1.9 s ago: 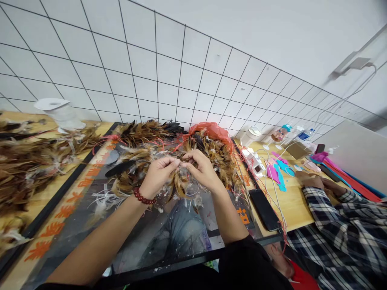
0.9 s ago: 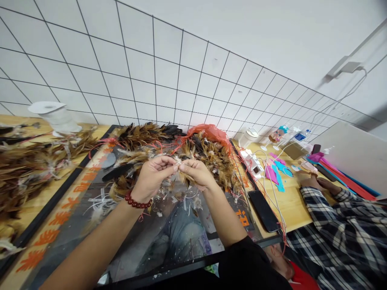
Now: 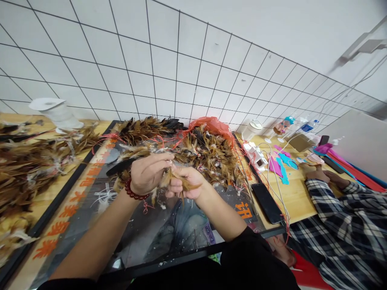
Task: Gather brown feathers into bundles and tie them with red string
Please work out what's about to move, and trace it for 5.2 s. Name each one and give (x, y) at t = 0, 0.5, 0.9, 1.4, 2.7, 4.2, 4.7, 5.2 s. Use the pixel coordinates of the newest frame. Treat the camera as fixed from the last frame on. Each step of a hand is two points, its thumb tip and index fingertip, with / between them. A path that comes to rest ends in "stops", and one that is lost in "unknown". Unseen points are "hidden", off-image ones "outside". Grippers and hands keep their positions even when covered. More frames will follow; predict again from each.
brown feather bundle: (177, 178) (174, 176) (179, 177) (189, 169) (182, 169) stops
left hand: (172, 168)/(170, 168) (170, 161)/(173, 165) (178, 161)/(178, 164) (178, 160)/(176, 162) (181, 157)/(180, 159) (181, 158)/(174, 157) (177, 165)/(176, 161) (174, 161)/(174, 157)
right hand: (165, 163)/(171, 176) (178, 162)/(169, 158) (177, 163)/(179, 167) (189, 154)/(191, 159) (188, 156)/(183, 157) (190, 158)/(186, 160) (180, 154)/(181, 159) (178, 158)/(179, 157)

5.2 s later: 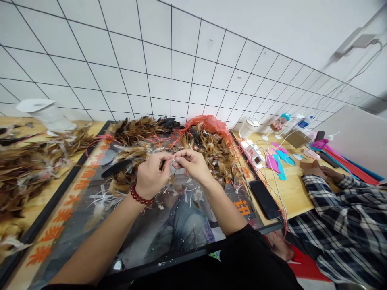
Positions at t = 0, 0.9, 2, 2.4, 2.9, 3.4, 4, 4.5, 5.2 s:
brown feather bundle: (177, 167) (177, 166) (212, 160) hidden hidden hidden hidden hidden hidden
left hand: (170, 161)/(169, 157) (175, 160)/(174, 157) (165, 159)/(161, 152) (147, 168)/(146, 164) (162, 177)/(162, 170) (149, 172)/(152, 169) (140, 171)/(142, 167) (172, 181)/(172, 182) (168, 180)/(169, 174)
right hand: (173, 157)/(174, 157) (181, 155)/(180, 155) (216, 163)/(215, 158) (196, 187)/(194, 186) (204, 172)/(202, 172) (169, 173)/(172, 172) (167, 169)/(170, 170) (166, 179)/(174, 176) (171, 156)/(171, 155)

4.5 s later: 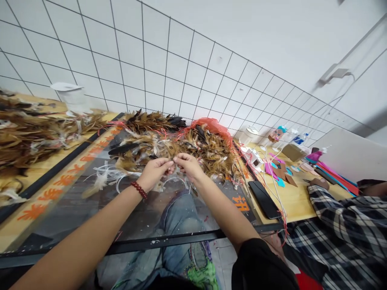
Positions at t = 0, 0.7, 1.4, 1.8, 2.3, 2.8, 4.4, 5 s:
piece of red string: hidden (180, 132) (178, 138) (170, 136) (195, 125) hidden hidden hidden
left hand: (176, 162)/(174, 166) (170, 165)/(172, 162) (168, 163)/(168, 160) (169, 163)/(168, 160) (169, 162)/(168, 159) (167, 163)/(167, 160) (121, 136)/(119, 135) (122, 135)/(121, 135)
right hand: (171, 157)/(177, 160) (175, 146)/(175, 146) (184, 139)/(182, 140) (174, 137)/(173, 137) (205, 128)/(202, 122) (152, 137)/(154, 135) (191, 161)/(188, 162) (186, 162)/(185, 164)

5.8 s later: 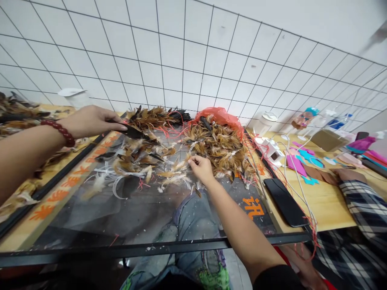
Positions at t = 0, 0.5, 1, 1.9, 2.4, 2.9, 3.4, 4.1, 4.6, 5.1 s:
long black feather: (133, 132) (137, 129) (136, 129) (105, 159) stops
small bunch of light brown feathers: hidden hidden hidden hidden hidden (172, 156) (167, 159) (177, 164) (182, 167) (183, 165)
left hand: (127, 126)/(122, 126) (129, 119)/(128, 121) (135, 126)/(123, 130) unknown
right hand: (189, 161)/(188, 162) (188, 161)/(187, 163) (188, 161)/(187, 163) (191, 160)/(186, 159) (189, 161)/(186, 153) (193, 157)/(190, 157) (198, 155)/(195, 150) (192, 164)/(189, 163) stops

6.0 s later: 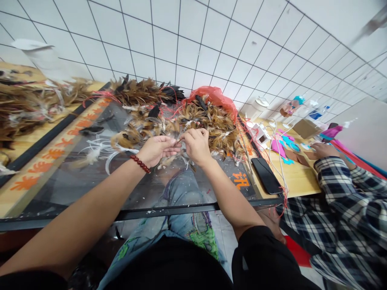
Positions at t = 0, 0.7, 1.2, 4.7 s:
small bunch of light brown feathers: (178, 141) (167, 132) (180, 139) (111, 126)
left hand: (179, 142)/(177, 144) (169, 129)/(168, 132) (175, 136)/(173, 138) (131, 134)/(129, 135)
right hand: (184, 138)/(180, 139) (180, 152)/(177, 152) (181, 139)/(183, 142) (187, 137)/(183, 136)

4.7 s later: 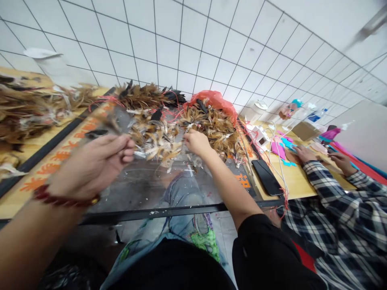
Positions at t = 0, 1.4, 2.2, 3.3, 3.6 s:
small bunch of light brown feathers: (118, 129) (163, 131) (164, 134) (176, 143) (165, 133)
left hand: (136, 136)/(135, 137) (168, 137)/(165, 139) (169, 139)/(167, 139) (178, 152)/(175, 152) (169, 140)/(168, 141)
right hand: (189, 139)/(185, 138) (203, 157)/(202, 159) (187, 147)/(186, 148) (183, 142)/(180, 143) (182, 151)/(177, 150)

